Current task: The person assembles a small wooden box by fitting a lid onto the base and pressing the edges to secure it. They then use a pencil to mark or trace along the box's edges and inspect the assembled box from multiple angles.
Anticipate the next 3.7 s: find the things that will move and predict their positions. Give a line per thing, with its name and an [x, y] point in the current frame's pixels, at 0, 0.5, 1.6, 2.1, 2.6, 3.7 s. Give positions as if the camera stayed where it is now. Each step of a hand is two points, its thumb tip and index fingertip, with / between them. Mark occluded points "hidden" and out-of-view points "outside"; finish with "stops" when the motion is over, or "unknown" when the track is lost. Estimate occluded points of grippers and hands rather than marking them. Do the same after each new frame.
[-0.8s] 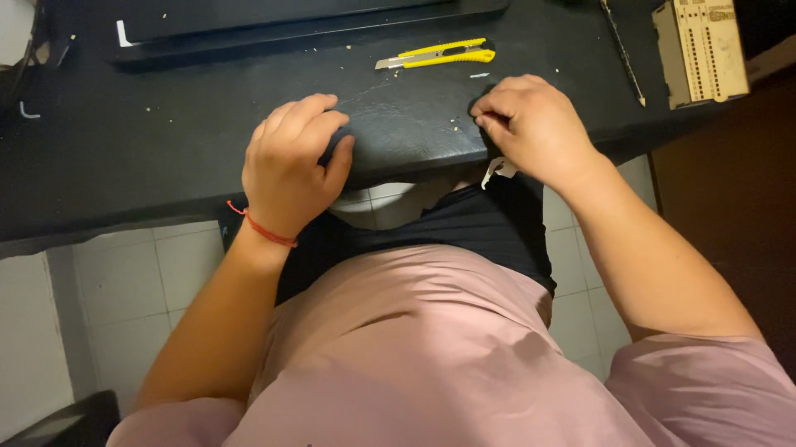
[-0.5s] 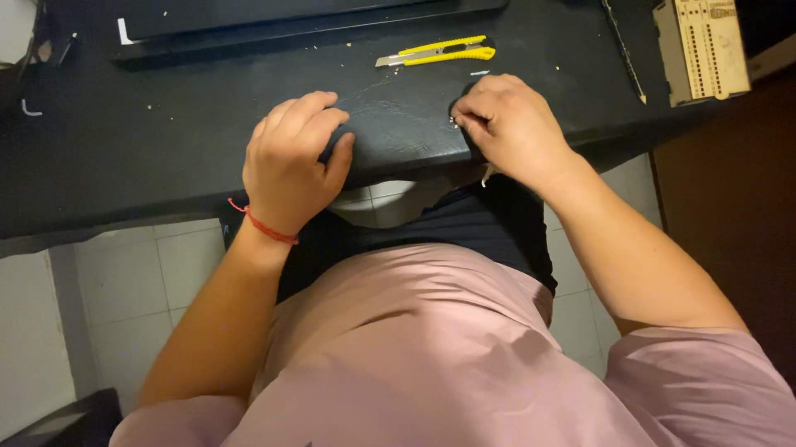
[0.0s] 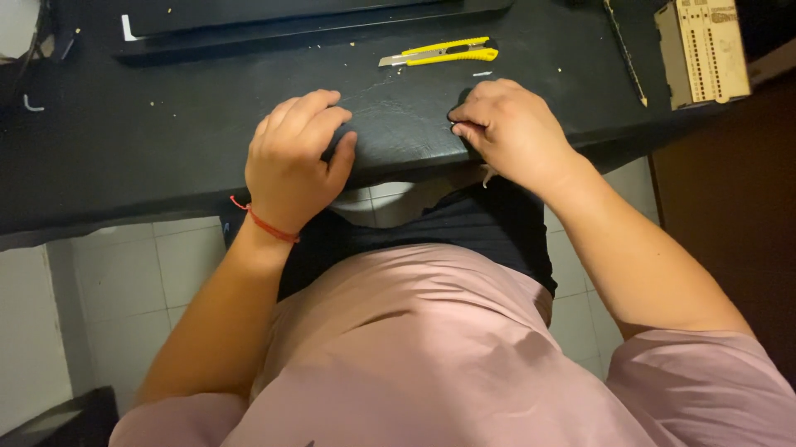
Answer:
left hand: [347, 133]/[344, 121] [349, 133]/[345, 120] [359, 124]/[355, 108] [374, 118]/[371, 95] [407, 94]/[409, 79] [364, 66]/[371, 49]
right hand: [456, 129]/[453, 118] [462, 104]/[461, 104] [464, 120]/[478, 112] [589, 66]/[586, 77] [692, 13]/[689, 25] outside

